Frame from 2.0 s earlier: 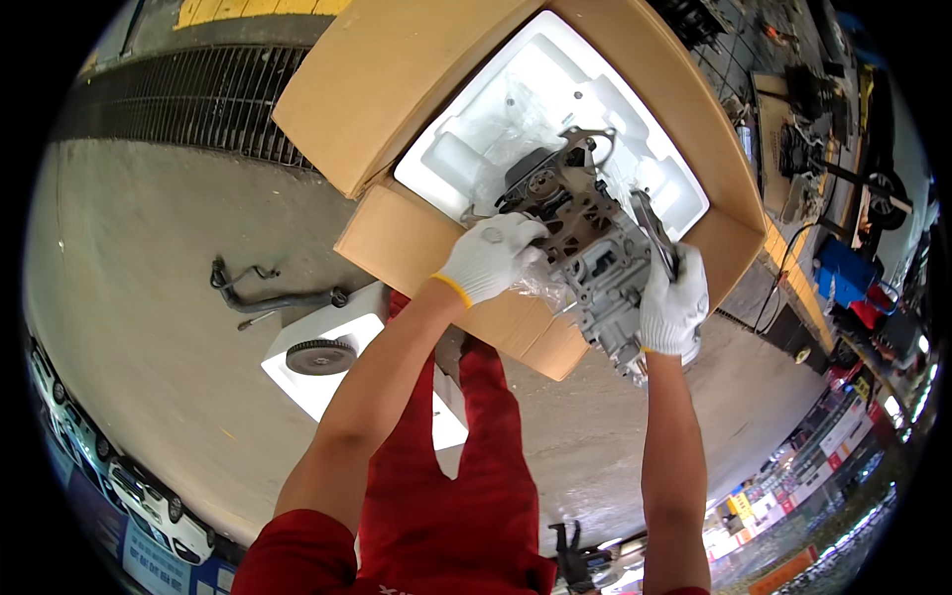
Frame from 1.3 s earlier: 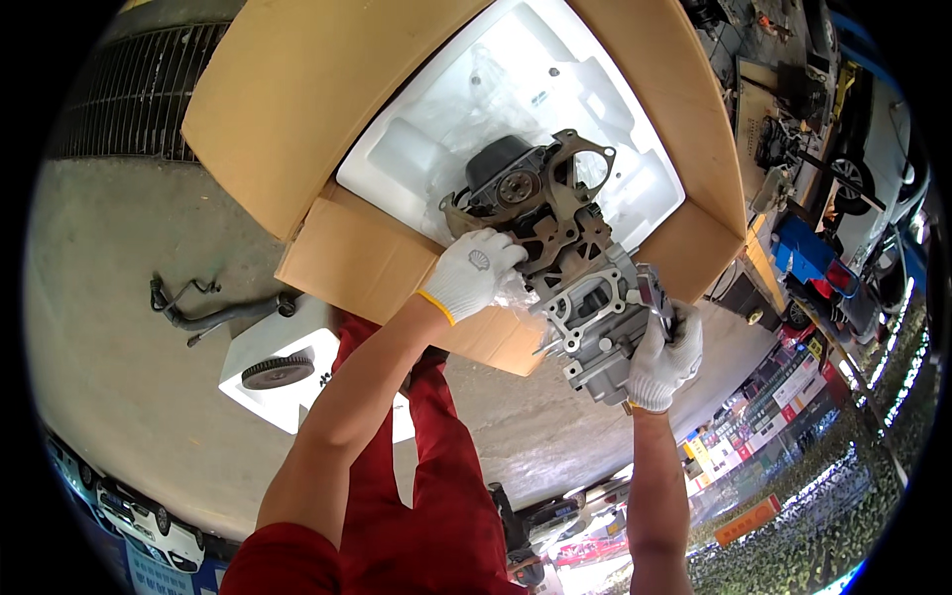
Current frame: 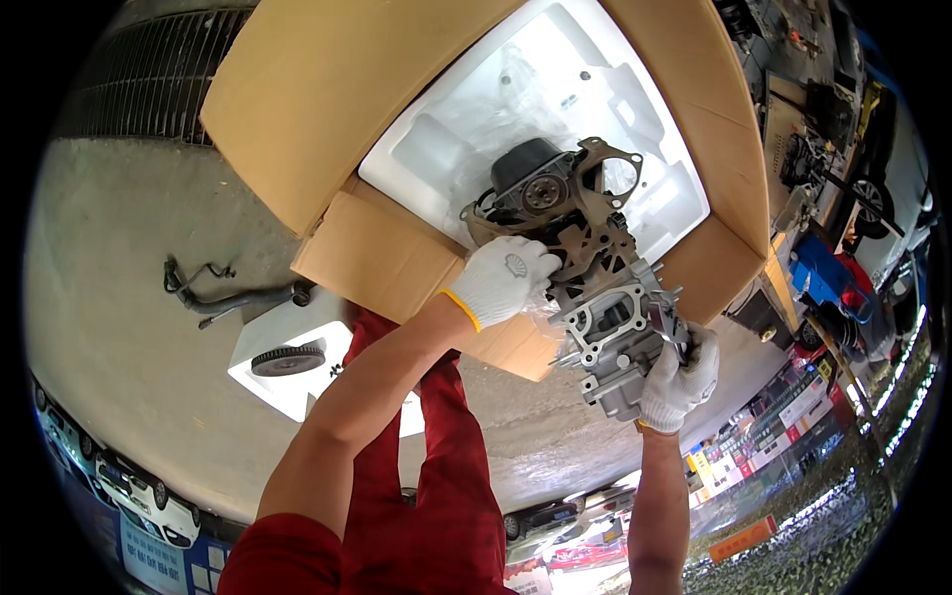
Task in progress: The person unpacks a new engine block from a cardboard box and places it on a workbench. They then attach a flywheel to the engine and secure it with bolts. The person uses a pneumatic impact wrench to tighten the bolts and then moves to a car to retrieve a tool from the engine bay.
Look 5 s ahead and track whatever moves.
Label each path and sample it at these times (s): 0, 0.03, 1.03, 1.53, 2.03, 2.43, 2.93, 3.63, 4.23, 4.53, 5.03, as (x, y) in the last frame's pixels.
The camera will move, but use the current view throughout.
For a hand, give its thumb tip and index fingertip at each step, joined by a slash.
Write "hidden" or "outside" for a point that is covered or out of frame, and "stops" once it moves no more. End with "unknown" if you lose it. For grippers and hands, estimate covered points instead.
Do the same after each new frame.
dark metal engine backing plate: (577, 226) (576, 226) (580, 232) (579, 250) (559, 233) (528, 234) (548, 228) (556, 231) stops
left hand: (540, 280)/(550, 266) (542, 281)/(550, 267) (571, 297)/(577, 274) (614, 302)/(606, 271) (554, 242)/(559, 220) (558, 249)/(577, 240) (569, 249)/(592, 247) (584, 256)/(610, 255) (581, 260)/(596, 270) (589, 263)/(586, 283) (539, 250)/(516, 274)

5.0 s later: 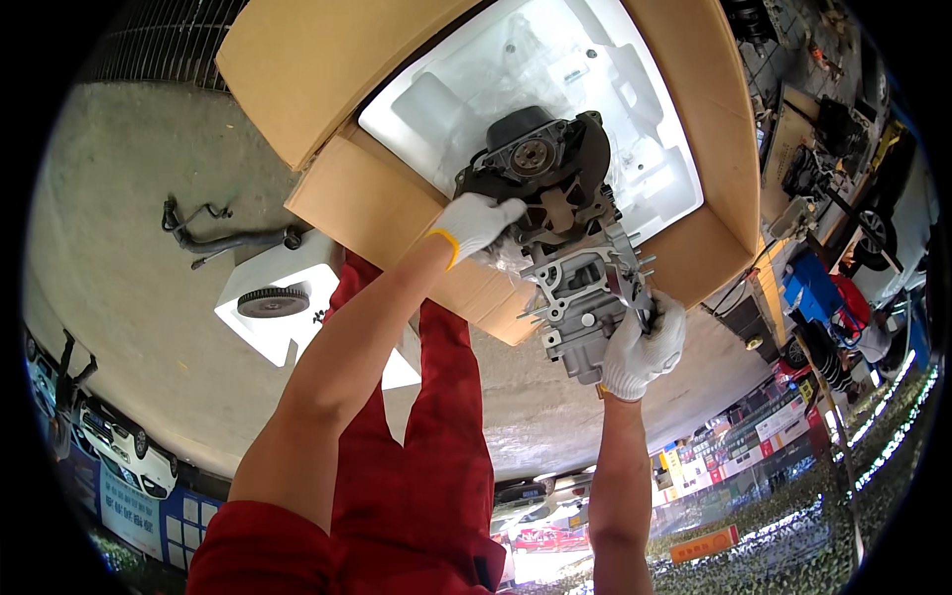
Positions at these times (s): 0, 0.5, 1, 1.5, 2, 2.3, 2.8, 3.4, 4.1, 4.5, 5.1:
dark metal engine backing plate: (544, 187) (547, 187) (548, 185) (548, 186) (530, 185) (525, 184) (542, 183) stops
silver pliers: (640, 295) (642, 297) (643, 295) (643, 297) (638, 303) (638, 304) (643, 277) (594, 225) (609, 244) (616, 231) (527, 392)
left hand: (521, 208)/(497, 229) (508, 231)/(509, 209) (530, 234)/(532, 213) (526, 228)/(530, 205) (616, 185)/(581, 146) (614, 180)/(588, 144) (469, 266)/(460, 244) (378, 246)/(367, 213) (472, 6)/outside outside outside
right hand: (639, 297)/(649, 294) (642, 296)/(651, 293) (643, 293)/(650, 293) (642, 296)/(652, 292) (634, 302)/(647, 298) (635, 300)/(648, 297) (645, 288)/(652, 286) (617, 274)/(640, 271) (629, 287)/(658, 287) (640, 286)/(664, 286) (537, 364)/(534, 354)

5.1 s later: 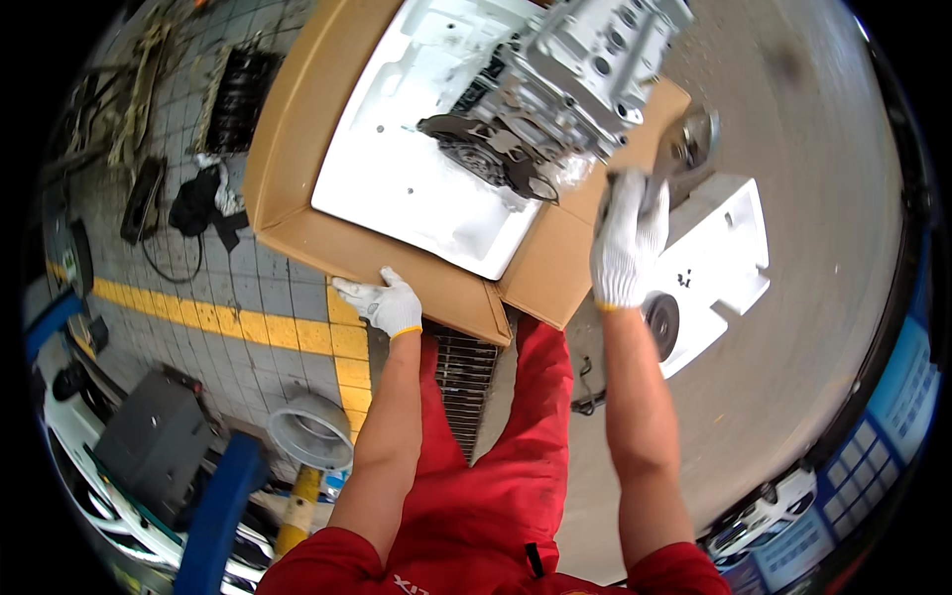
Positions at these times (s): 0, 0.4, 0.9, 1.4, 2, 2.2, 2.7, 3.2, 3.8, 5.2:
silver pliers: (672, 161) (583, 315) (573, 280) (584, 278) stops
toothed metal flywheel: (662, 326) (662, 326) (662, 326) (662, 326) (662, 327) (669, 321) (659, 357) (556, 336) (505, 252) (480, 163)
left hand: (381, 269)/(338, 273) (431, 323)/(436, 283) (402, 302)/(419, 277) (400, 293)/(415, 273) (419, 300)/(433, 282) (422, 301)/(437, 282) (445, 321)/(445, 288) (469, 244)/(475, 224) (473, 228)/(488, 228) (457, 140)/(435, 121)
right hand: (617, 180)/(611, 179) (579, 324)/(567, 334) (570, 291)/(572, 297) (620, 335)/(628, 342) (651, 345)/(653, 343) (663, 341)/(673, 342) (684, 381)/(690, 379) (587, 359)/(602, 355) (505, 293)/(525, 283) (515, 195)/(525, 180)

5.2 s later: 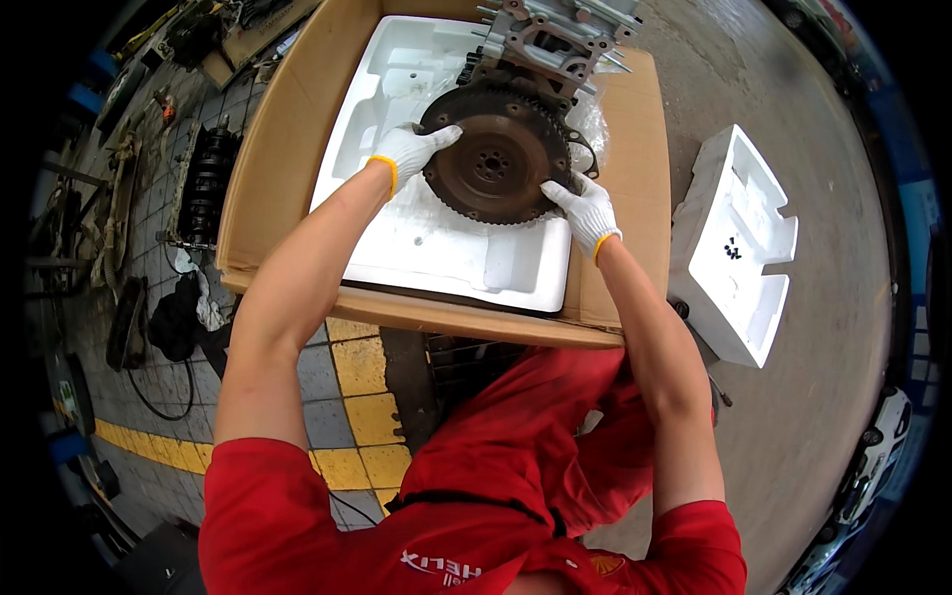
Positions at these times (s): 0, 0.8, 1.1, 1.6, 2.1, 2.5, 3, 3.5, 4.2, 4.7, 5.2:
left hand: (461, 133)/(428, 138) (461, 132)/(432, 138) (459, 129)/(430, 136) (460, 131)/(429, 134) (447, 134)/(413, 135) (443, 137)/(414, 139) (425, 157)/(399, 140) (547, 309)/(535, 268) (533, 342)/(530, 312) (524, 339)/(534, 308) (542, 338)/(544, 310)
right hand: (546, 183)/(548, 171) (543, 179)/(551, 176) (548, 175)/(564, 169) (544, 179)/(559, 174) (545, 179)/(565, 171) (541, 179)/(568, 177) (564, 190)/(583, 190) (716, 243)/(698, 271) (738, 292)/(744, 295) (726, 261)/(738, 246) (718, 244)/(721, 238)

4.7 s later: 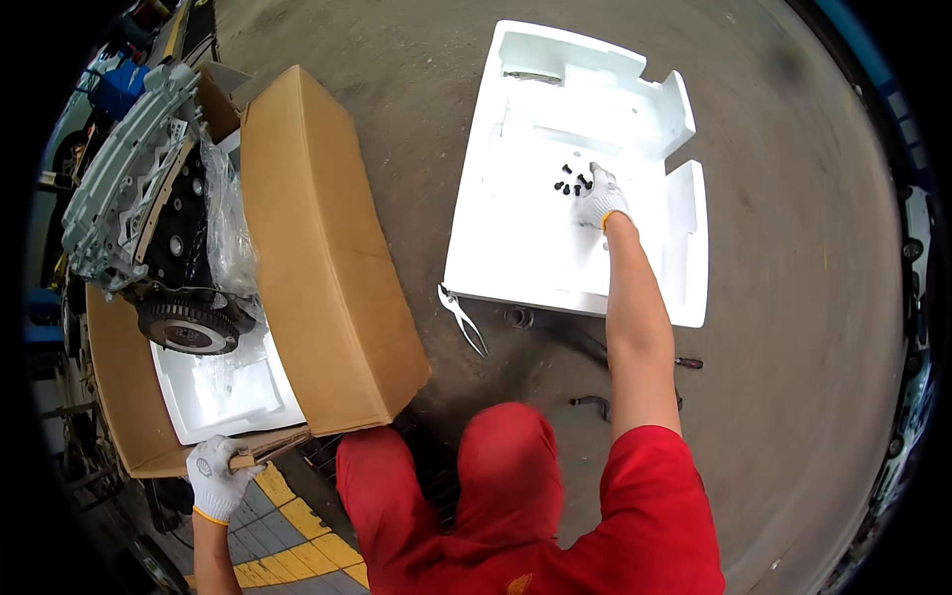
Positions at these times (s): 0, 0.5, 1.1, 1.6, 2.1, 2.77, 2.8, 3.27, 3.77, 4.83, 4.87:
bunch of black bolts: (573, 181) (571, 169) (580, 171) (590, 179) (609, 189) (446, 178) (401, 195) (142, 425) (144, 409) (134, 426) (134, 425)
left hand: (260, 470)/(240, 450) (263, 469)/(244, 450) (272, 463)/(253, 447) (274, 466)/(255, 450) (274, 464)/(257, 446) (282, 486)/(263, 448) (278, 486)/(264, 446) (151, 375)/(163, 365) (149, 383)/(150, 378) (127, 402)/(143, 408) (128, 402)/(144, 409)
right hand: (578, 200)/(593, 166) (563, 182)/(567, 169) (583, 184)/(582, 174) (584, 185)/(586, 180) (601, 183)/(610, 174) (450, 173)/(457, 152) (412, 189)/(419, 167) (160, 425)/(154, 407) (144, 428)/(138, 415) (219, 300)/(217, 305) (220, 297)/(218, 302)

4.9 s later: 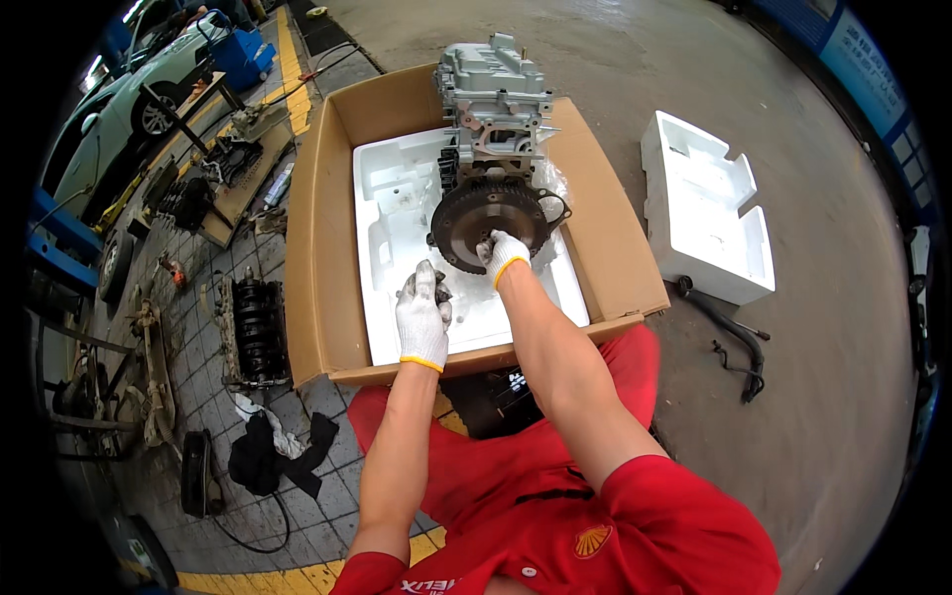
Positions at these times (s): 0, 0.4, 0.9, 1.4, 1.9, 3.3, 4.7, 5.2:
bunch of black bolts: (436, 284) (404, 298) (401, 298) (403, 298) (404, 299) (386, 295) (377, 294) (377, 296)
black bolt: hidden hidden hidden hidden hidden (428, 250) (494, 237) (491, 238)
left hand: (422, 263)/(438, 278) (395, 277)/(408, 295) (395, 279)/(409, 293) (394, 280)/(409, 296) (394, 280)/(406, 294) (351, 288)/(380, 272) (353, 289)/(370, 280) (353, 289)/(369, 281)
right hand: (493, 229)/(492, 232) (488, 231)/(496, 225) (490, 229)/(499, 224) (484, 232)/(489, 228) (486, 223)/(483, 227) (424, 230)/(421, 237) (497, 225)/(498, 228) (501, 226)/(491, 233)

